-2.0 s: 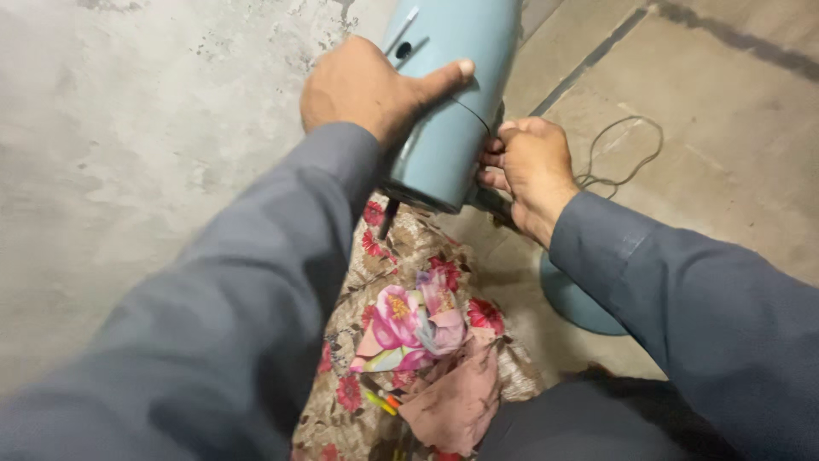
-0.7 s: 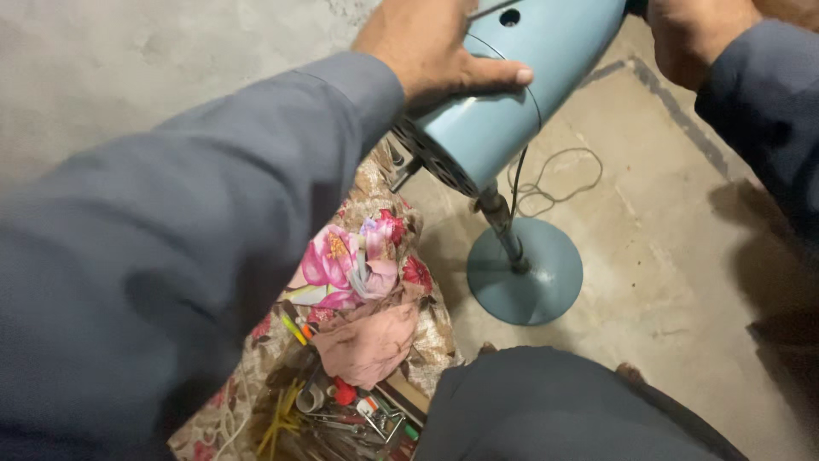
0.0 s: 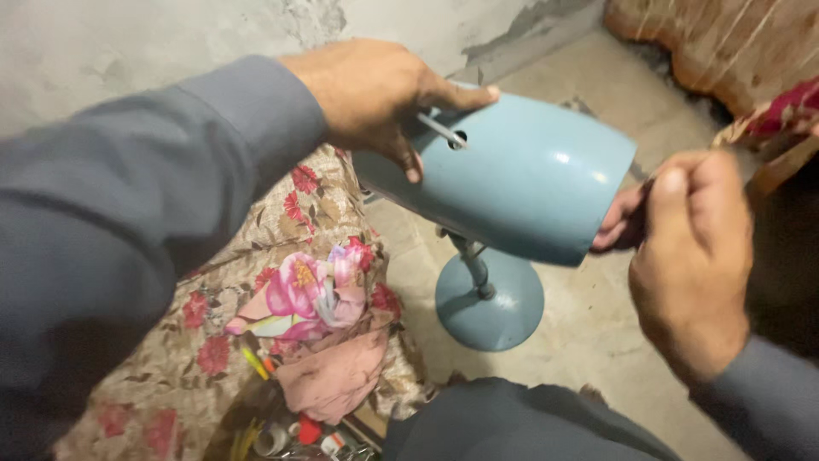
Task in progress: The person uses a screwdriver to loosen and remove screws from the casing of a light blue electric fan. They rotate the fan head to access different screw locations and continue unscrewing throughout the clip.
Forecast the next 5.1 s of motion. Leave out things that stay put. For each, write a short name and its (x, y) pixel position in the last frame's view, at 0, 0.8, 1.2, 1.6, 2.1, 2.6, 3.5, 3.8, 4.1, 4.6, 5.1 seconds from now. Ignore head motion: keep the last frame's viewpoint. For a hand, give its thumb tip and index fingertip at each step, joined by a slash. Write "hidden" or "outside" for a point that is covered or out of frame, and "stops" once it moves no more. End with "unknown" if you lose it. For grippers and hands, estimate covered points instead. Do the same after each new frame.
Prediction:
light blue pedestal fan: (505, 173) (459, 206) (516, 184) (513, 171) (517, 189) (528, 188) (525, 192) (525, 192) (522, 188) (522, 193) (517, 197)
orange-handled screwdriver: (429, 123) (369, 264) (425, 238) (431, 230) (439, 221) (441, 221) (438, 227) (440, 226) (443, 225) (442, 230) (375, 130)
left hand: (400, 175)/(490, 95) (400, 234)/(418, 257) (440, 184)/(477, 236) (457, 159)/(483, 233) (479, 167)/(496, 242) (493, 168)/(514, 240) (481, 169)/(508, 204) (486, 170)/(510, 211) (489, 168)/(513, 214) (487, 185)/(504, 276) (409, 130)/(372, 173)
right hand: (674, 167)/(652, 177) (635, 140)/(625, 177) (571, 107)/(561, 179) (533, 98)/(482, 177) (592, 142)/(569, 196) (591, 169)/(578, 199) (592, 175)/(571, 192) (593, 179)/(570, 195) (592, 172)/(552, 190) (584, 163)/(575, 192) (654, 188)/(617, 214)

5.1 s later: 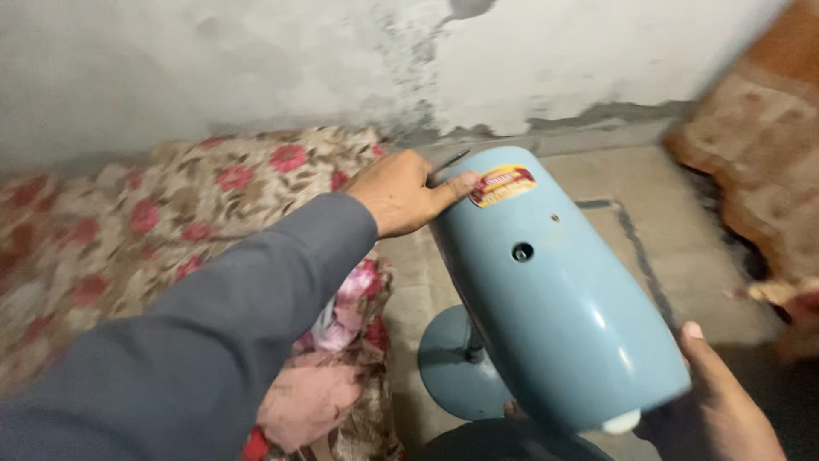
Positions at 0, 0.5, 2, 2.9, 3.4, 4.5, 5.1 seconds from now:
light blue pedestal fan: (553, 288) (593, 238) (514, 196) (531, 215) stops
orange-handled screwdriver: (439, 170) (473, 243) (494, 145) (512, 169) stops
left hand: (474, 187)/(418, 206) (497, 262)/(455, 255) (539, 206)/(449, 154) (552, 229)/(456, 183) (552, 229)/(456, 182) (549, 224)/(454, 177) (552, 225)/(462, 172)
right hand: (693, 334)/(643, 338) (782, 209)/(709, 257) (539, 252)/(531, 243) (533, 250)/(536, 244) (532, 251)/(533, 244) (537, 247)/(528, 252) (534, 242)/(517, 257)

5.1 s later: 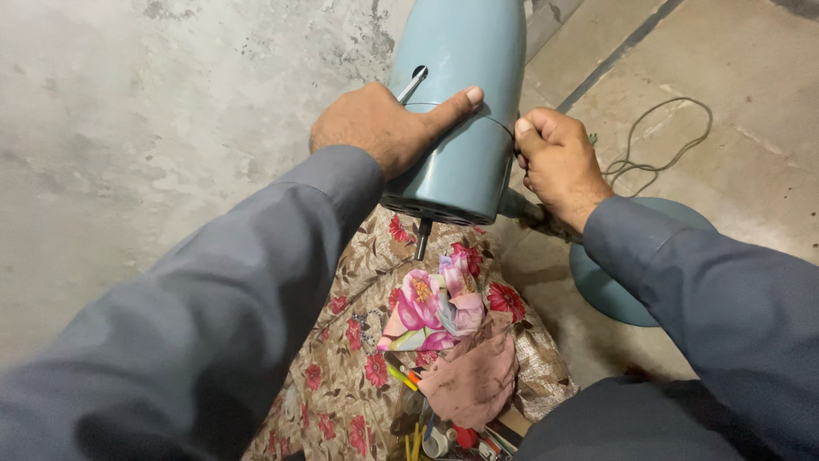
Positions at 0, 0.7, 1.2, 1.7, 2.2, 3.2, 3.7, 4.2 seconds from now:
light blue pedestal fan: (461, 113) (455, 110) (456, 111) (451, 109) (452, 112) (489, 108) (503, 101) (486, 97)
orange-handled screwdriver: (406, 95) (401, 92) (402, 95) (397, 94) (398, 94) (417, 100) (433, 110) (424, 105)
small metal screw: (516, 129) (509, 137) (509, 134) (504, 134) (504, 138) (530, 154) (530, 154) (542, 146)
left hand: (477, 105)/(393, 135) (473, 103)/(391, 133) (471, 104)/(391, 135) (468, 102)/(388, 137) (467, 104)/(388, 133) (481, 138)/(387, 142) (501, 146)/(409, 151) (496, 125)/(401, 145)
right hand: (519, 125)/(518, 151) (516, 127)/(515, 139) (515, 116)/(515, 148) (513, 129)/(511, 141) (512, 130)/(511, 137) outside/(621, 12) unknown

